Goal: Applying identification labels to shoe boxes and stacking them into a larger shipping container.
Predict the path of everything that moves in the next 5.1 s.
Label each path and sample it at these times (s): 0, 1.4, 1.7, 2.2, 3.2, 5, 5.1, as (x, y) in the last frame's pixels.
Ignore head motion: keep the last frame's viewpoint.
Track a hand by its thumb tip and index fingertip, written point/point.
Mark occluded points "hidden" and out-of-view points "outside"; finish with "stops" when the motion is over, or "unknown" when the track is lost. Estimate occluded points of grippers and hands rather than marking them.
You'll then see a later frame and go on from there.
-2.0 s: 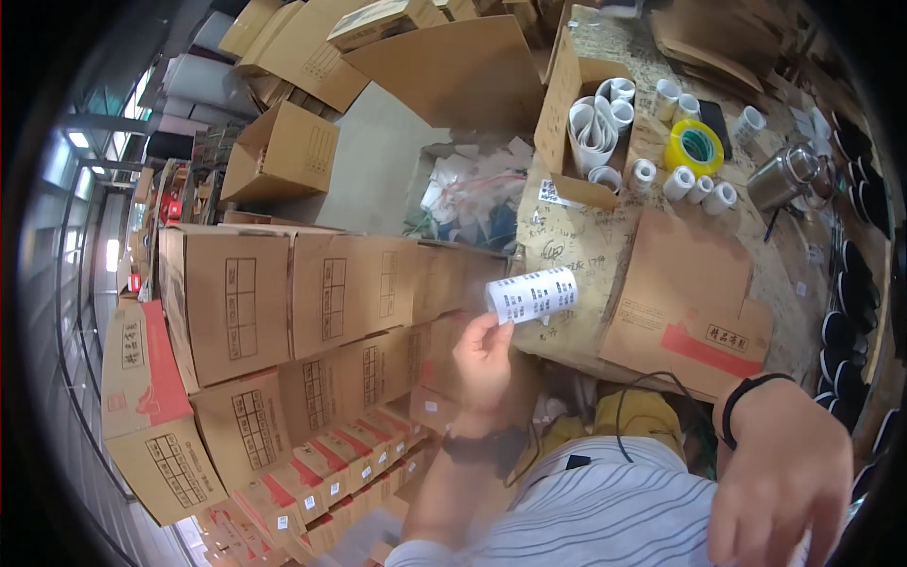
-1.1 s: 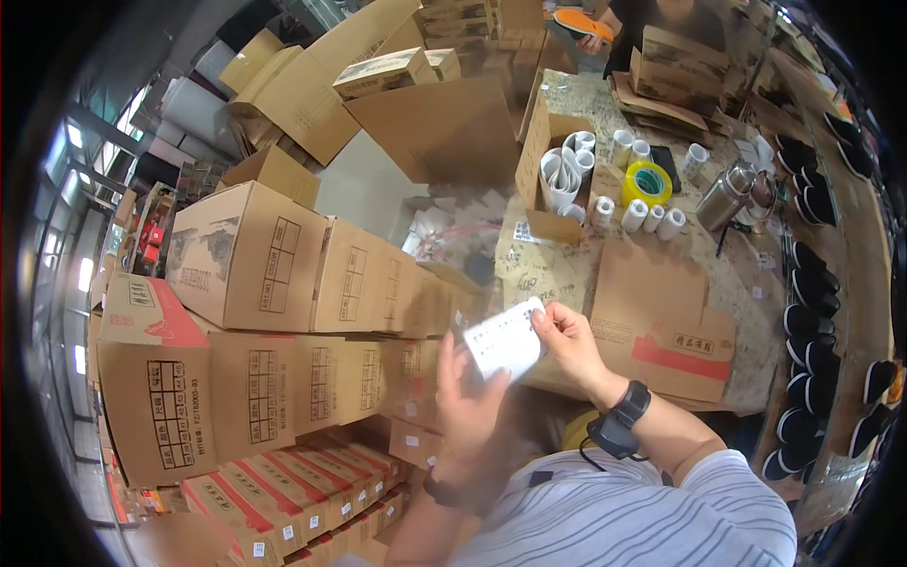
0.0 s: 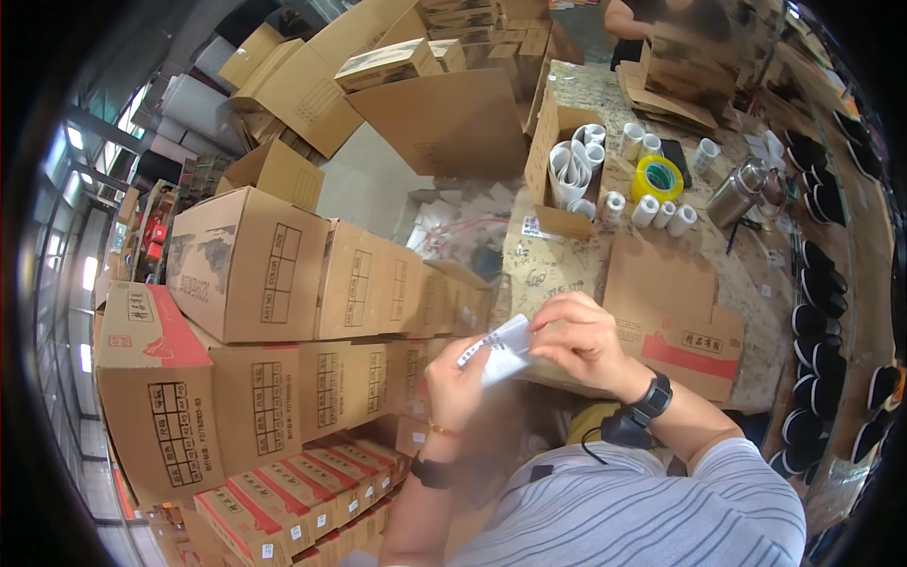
white label roll: (497, 350) (467, 435) (447, 431) (438, 409) (461, 407) (463, 432) (472, 428)
white printed label: hidden (406, 259) (404, 296) stops
left hand: (490, 351)/(487, 341) (456, 435)/(452, 427) (441, 432)/(429, 422) (429, 416)/(413, 401) (454, 414)/(446, 404) (430, 431)/(440, 430) (446, 438)/(450, 439)
right hand: (535, 348)/(529, 333) (375, 286)/(414, 248) (406, 291)/(411, 285) (428, 269)/(404, 291) (484, 394)/(477, 384) (423, 314)/(450, 299) (444, 309)/(453, 308)

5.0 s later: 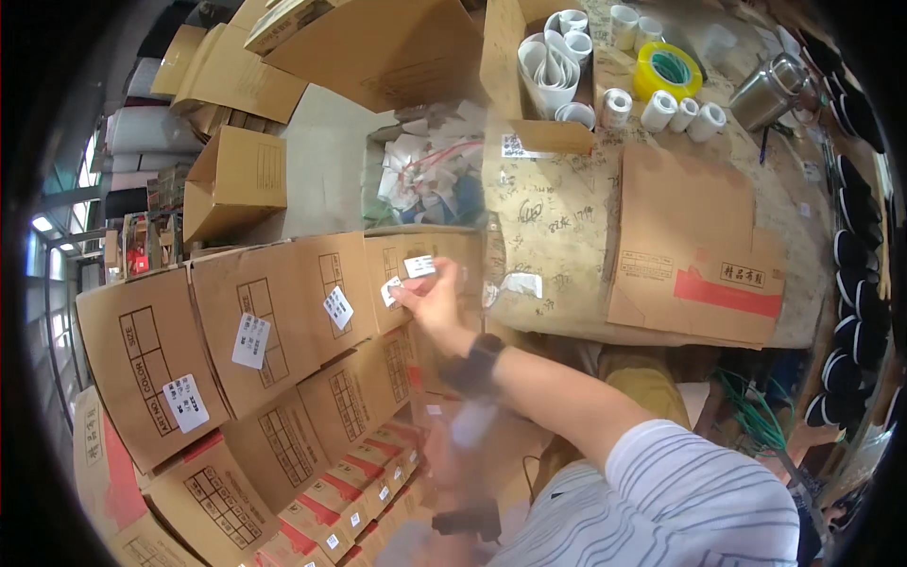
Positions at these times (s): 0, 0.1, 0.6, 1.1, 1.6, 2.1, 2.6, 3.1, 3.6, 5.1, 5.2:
white label roll: (472, 424) (483, 418) (462, 370) (470, 297) (642, 219) (598, 181) (708, 182) (739, 126) stops
strip of label backing paper: hidden hidden hidden hidden hidden (707, 230) (737, 270) (744, 186) hidden (555, 256) (555, 257)
left hand: (437, 421)/(451, 412) (457, 424)/(463, 421) (452, 388)/(443, 369) (458, 291)/(437, 269) (615, 227)/(606, 195) (583, 199)/(572, 176) (631, 239)/(612, 201) (585, 242)/(582, 228) (623, 234)/(630, 227) (558, 219)/(554, 200) (561, 221)/(560, 206)
right hand: (398, 289)/(429, 260) (426, 271)/(437, 267) (479, 295)/(481, 300) (605, 284)/(605, 284) (660, 243)/(668, 201) (721, 176)/(718, 179) (718, 202)/(713, 195) (739, 139)/(743, 136) (640, 210)/(631, 183) (665, 259)/(649, 242) (672, 259)/(657, 242)

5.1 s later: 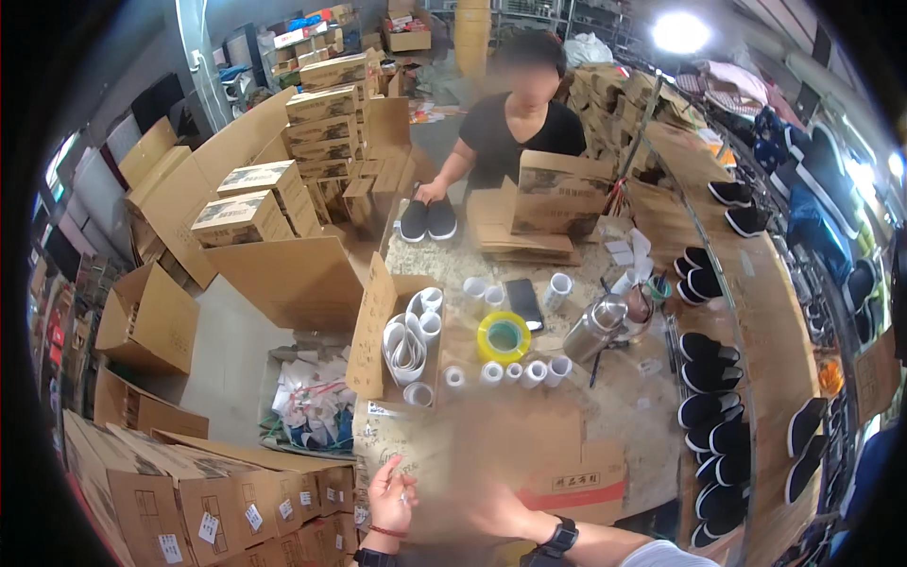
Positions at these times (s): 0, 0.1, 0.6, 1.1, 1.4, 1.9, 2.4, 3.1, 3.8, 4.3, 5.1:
white label roll: (492, 374) (492, 374) (492, 374) (492, 374) (492, 374) (492, 374) (492, 374) (492, 374) (454, 436) (438, 536) outside
strip of label backing paper: (404, 496) (404, 496) (405, 498) (371, 465) (349, 447) hidden hidden hidden hidden hidden hidden
left hand: (404, 472)/(403, 457) (406, 474)/(406, 462) (388, 469)/(404, 474) (355, 445)/(359, 441) (349, 439)/(337, 437) (314, 414)/(305, 422) (399, 474)/(396, 469) (426, 543)/(427, 537) (424, 535)/(413, 518) (427, 557)/(397, 538) outside
right hand: (466, 503)/(453, 496) (471, 503)/(458, 495) (490, 480)/(480, 464) (555, 304)/(549, 256) (463, 405)/(451, 391) (496, 486)/(490, 476) (452, 513)/(426, 494) (522, 413)/(519, 406) (470, 426)/(472, 426) (450, 516)/(449, 515) outside

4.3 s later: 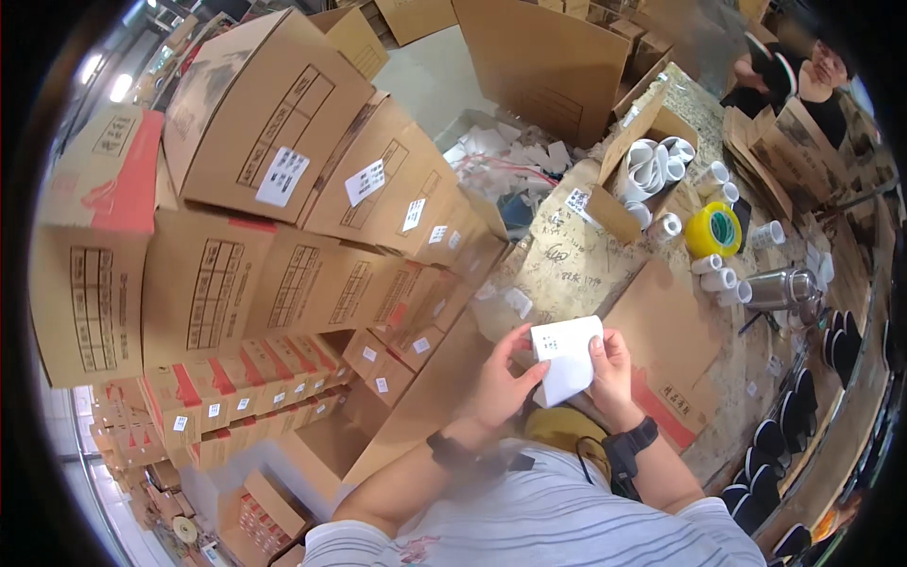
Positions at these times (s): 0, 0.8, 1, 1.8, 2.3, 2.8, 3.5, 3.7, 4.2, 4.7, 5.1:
white label roll: (567, 350) (470, 426) (464, 434) (472, 420) (459, 417) (415, 418) (364, 416) (348, 415) (359, 419) (360, 420) (371, 412)
white printed label: hidden hidden hidden hidden (482, 405) (384, 411) (108, 298) stops
white printed label: hidden hidden hidden hidden hidden hidden (211, 308) (298, 298) (289, 293) stops
white printed label: hidden hidden hidden hidden hidden hidden (218, 329) (344, 304) stops
left hand: (546, 365)/(529, 326) (477, 423)/(476, 401) (476, 430)/(476, 406) (460, 418)/(461, 393) (451, 402)/(451, 389) (426, 419)/(419, 391) (366, 422)/(362, 405) (357, 416)/(347, 393) (343, 418)/(336, 397) (330, 413)/(316, 383) (349, 397)/(346, 382)
right hand: (594, 338)/(589, 337) (482, 425)/(483, 411) (482, 434)/(481, 429) (499, 412)/(520, 367) (497, 424)/(498, 415) (411, 424)/(407, 373) (232, 317)/(300, 266) (320, 293)/(381, 264) (355, 288)/(360, 283) (369, 399)/(364, 390) (388, 403)/(390, 394)

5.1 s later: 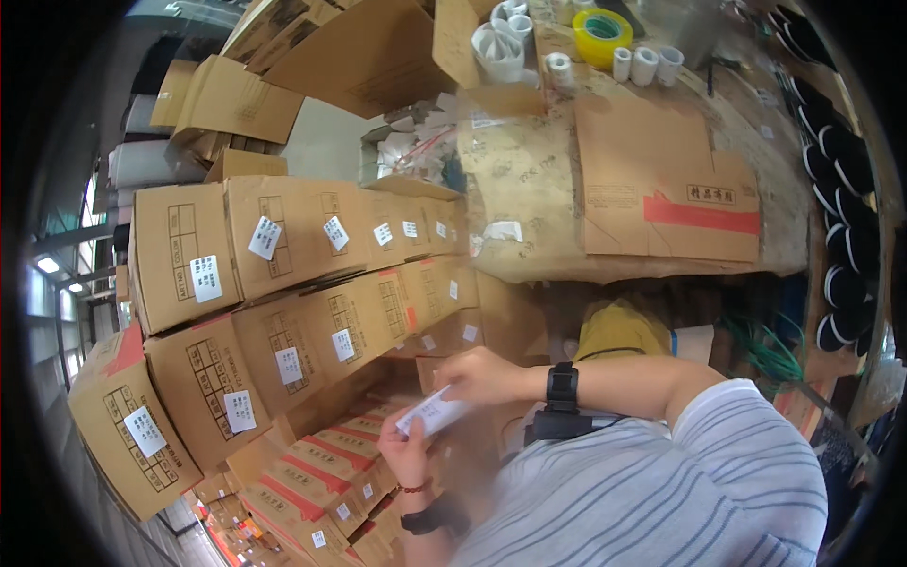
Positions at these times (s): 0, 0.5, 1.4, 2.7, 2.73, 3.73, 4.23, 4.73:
white label roll: (434, 414) (442, 410) (439, 429) (442, 351) (449, 341) (603, 88) (593, 66) (593, 66)
strip of label backing paper: hidden hidden hidden hidden hidden (628, 137) (609, 177) (532, 250)
left hand: (418, 418)/(409, 407) (434, 405)/(427, 396) (433, 451)/(422, 443) (415, 361)/(405, 339) (419, 353)/(416, 330) (511, 252)/(504, 243) (573, 235)/(570, 232) (524, 243)/(534, 227)
right hand: (447, 397)/(446, 389) (441, 393)/(412, 388) (447, 284)/(449, 284) (461, 341)/(463, 333) (471, 334)/(473, 329) (608, 93)/(614, 95) (604, 121)/(599, 98) (524, 250)/(500, 236)

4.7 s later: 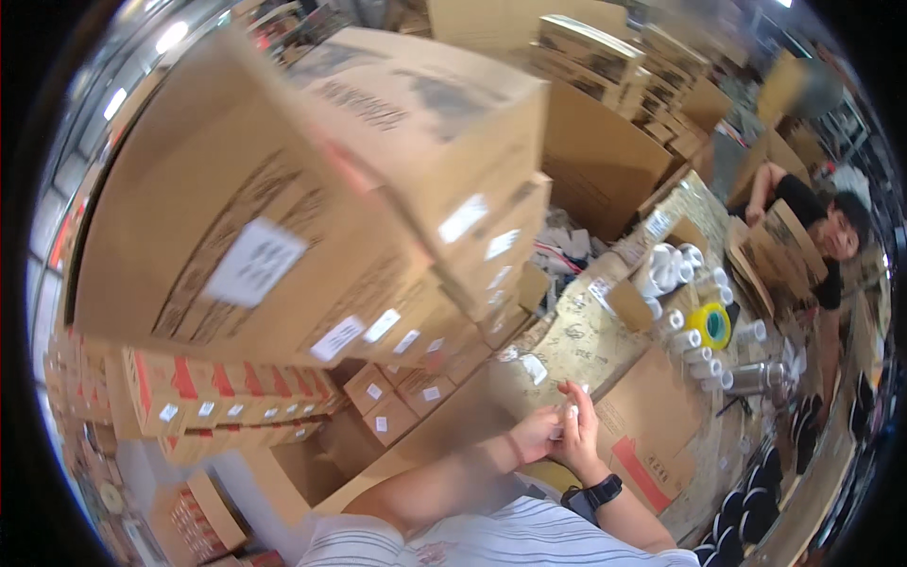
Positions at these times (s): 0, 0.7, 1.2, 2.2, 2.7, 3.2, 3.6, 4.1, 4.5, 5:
white label roll: (706, 369) (706, 369) (706, 369) (706, 369) (712, 368) (685, 378) (646, 407) (671, 394) (627, 425) (577, 416)
strip of label backing paper: (571, 415) (544, 400) hidden hidden hidden hidden hidden hidden hidden hidden
left hand: (571, 407)/(582, 403) (541, 418)/(539, 432) (431, 420)/(434, 418) (494, 412)/(495, 410) (514, 410)/(514, 407) (582, 416)/(586, 399) (633, 411)/(635, 371) (654, 393)/(661, 371) (607, 417)/(607, 393) (578, 426)/(580, 402)
right hand: (568, 411)/(566, 390) (534, 399)/(537, 379) (629, 376)/(607, 401) (690, 413)/(698, 408) (709, 385)/(720, 378) (689, 395)/(689, 390) (655, 437)/(661, 423) unknown

